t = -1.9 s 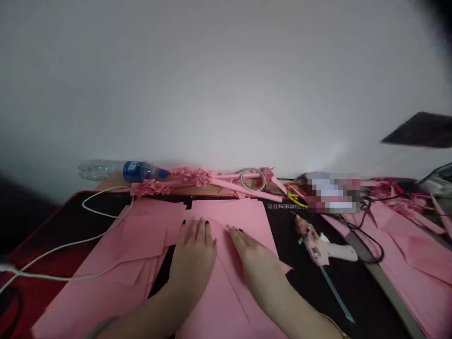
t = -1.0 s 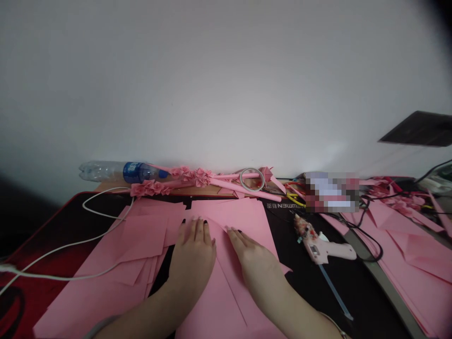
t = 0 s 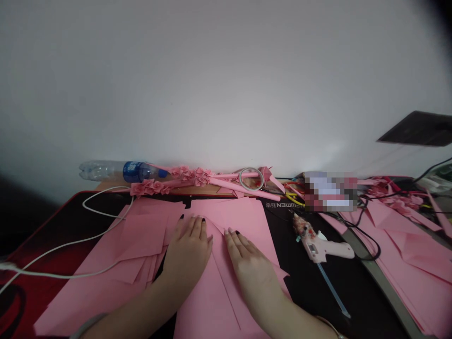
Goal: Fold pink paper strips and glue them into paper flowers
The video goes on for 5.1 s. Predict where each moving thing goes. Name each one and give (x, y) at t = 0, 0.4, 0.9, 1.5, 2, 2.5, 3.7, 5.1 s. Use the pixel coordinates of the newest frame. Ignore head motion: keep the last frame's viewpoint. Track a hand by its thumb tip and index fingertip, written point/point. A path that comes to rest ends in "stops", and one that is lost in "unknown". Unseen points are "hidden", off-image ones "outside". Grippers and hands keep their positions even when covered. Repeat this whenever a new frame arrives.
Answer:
folded pink paper sheet: (233, 265) (232, 264) (232, 263) (232, 264) (232, 264) (231, 263) (235, 264) (224, 272)
left hand: (207, 234)/(205, 220) (205, 233)/(208, 215) (205, 232)/(208, 218) (203, 227)/(206, 211) (203, 228)/(210, 224) (208, 235)/(211, 221) (203, 208)/(207, 203) (202, 210)/(205, 213)
right hand: (241, 250)/(226, 234) (241, 254)/(226, 235) (239, 255)/(226, 235) (244, 256)/(226, 236) (243, 258)/(226, 239) (244, 261)/(226, 239) (255, 241)/(236, 228) (244, 260)/(222, 261)

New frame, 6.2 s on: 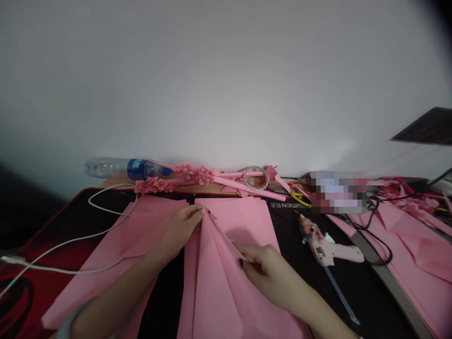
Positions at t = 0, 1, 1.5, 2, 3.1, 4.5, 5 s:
folded pink paper sheet: (226, 275) (218, 283) stops
left hand: (208, 210)/(210, 212) (223, 212)/(221, 216) (230, 223)/(230, 221) (230, 231)/(234, 222) (221, 214)/(227, 223) (225, 219)/(225, 230) (224, 218)/(224, 226)
right hand: (243, 263)/(219, 251) (218, 274)/(213, 263) unknown

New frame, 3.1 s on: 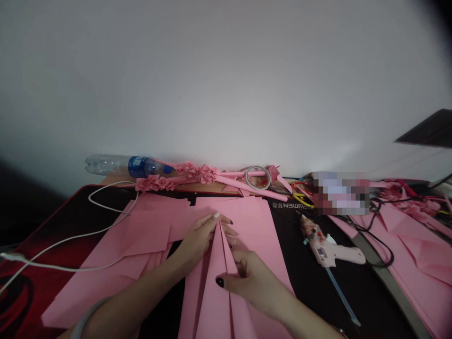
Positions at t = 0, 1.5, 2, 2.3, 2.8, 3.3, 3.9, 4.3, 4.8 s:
folded pink paper sheet: (221, 287) (221, 286) (222, 287) (225, 287) (227, 287) (237, 282) (240, 275) (238, 268) (239, 263)
left hand: (223, 214)/(229, 223) (227, 218)/(227, 230) (226, 217)/(226, 226) (229, 220)/(229, 225) (228, 220)/(230, 227) (221, 214)/(223, 218) (228, 227)/(223, 219) (222, 218)/(214, 213) (219, 233)/(227, 212)
right hand: (216, 281)/(215, 276) (219, 281)/(214, 276) (219, 279)/(215, 274) (223, 276)/(215, 269) (223, 276)/(216, 263) (229, 256)/(229, 271) (235, 251)/(239, 262) (240, 252)/(231, 235) (256, 243)/(239, 228)

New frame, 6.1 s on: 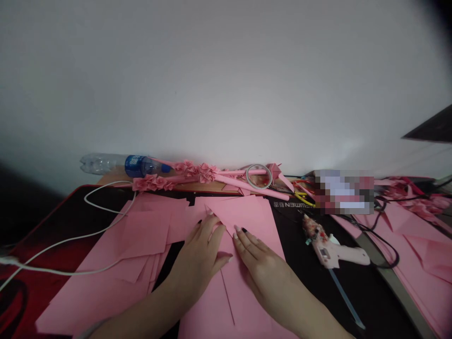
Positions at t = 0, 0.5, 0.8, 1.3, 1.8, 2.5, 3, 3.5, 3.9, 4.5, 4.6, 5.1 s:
left hand: (226, 250)/(226, 228) (227, 248)/(229, 222) (229, 248)/(229, 222) (226, 240)/(222, 215) (226, 238)/(219, 214) (224, 240)/(227, 214) (225, 240)/(228, 215) (228, 239)/(228, 217) (228, 241)/(234, 226) (226, 241)/(226, 216) (225, 241)/(223, 214) (224, 239)/(220, 211)
right hand: (252, 262)/(233, 236) (246, 259)/(231, 237) (249, 261)/(233, 237) (249, 261)/(232, 238) (252, 263)/(234, 239) (247, 260)/(233, 237) (256, 260)/(235, 236) (245, 260)/(233, 236) (237, 260)/(230, 231) (258, 286)/(256, 254) (263, 295)/(261, 261) (266, 297)/(267, 270)

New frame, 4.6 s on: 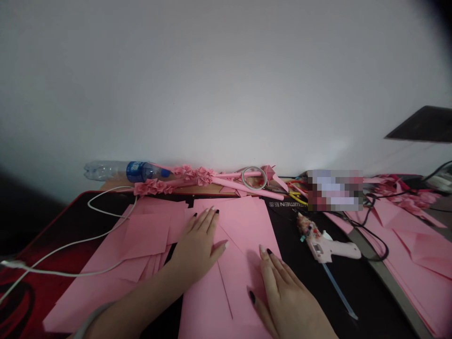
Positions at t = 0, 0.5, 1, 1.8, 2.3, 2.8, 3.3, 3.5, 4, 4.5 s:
folded pink paper sheet: (237, 261) (238, 261) (237, 260) (223, 239) (223, 232) (216, 216) (220, 223) (221, 223) (222, 221) (224, 219)
left hand: (223, 239)/(220, 214) (222, 238)/(218, 212) (222, 239)/(220, 212) (213, 223)/(205, 193) (209, 227)/(214, 206) (215, 243)/(237, 233) (219, 253)/(241, 249) (224, 255)/(238, 252) (222, 252)/(240, 248) (216, 247)/(235, 237)
right hand: (259, 288)/(258, 257) (262, 291)/(263, 266) (268, 267)/(268, 267) (234, 233)/(245, 240) (246, 215)/(250, 222) (244, 220)/(241, 225) (244, 232)/(251, 237) (244, 229)/(254, 236) (246, 227)/(258, 236) (246, 227)/(255, 231)

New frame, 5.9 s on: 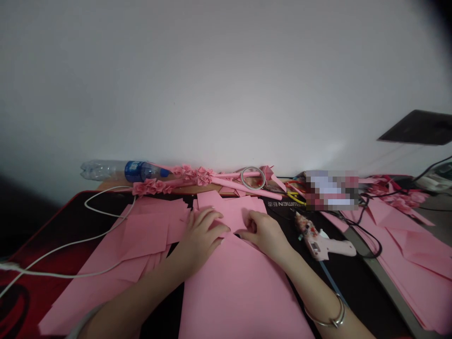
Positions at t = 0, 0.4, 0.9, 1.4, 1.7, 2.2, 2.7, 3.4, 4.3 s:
left hand: (220, 233)/(228, 234) (222, 238)/(232, 232) (219, 240)/(232, 228) (225, 251)/(237, 233) (225, 254)/(239, 236) stops
right hand: (238, 232)/(249, 230) (238, 232)/(248, 229) (244, 231)/(243, 208) (253, 236)/(248, 213) (266, 238)/(259, 218) (263, 246)/(259, 220) (262, 245)/(259, 218) (263, 235)/(259, 219) (245, 229)/(244, 229)

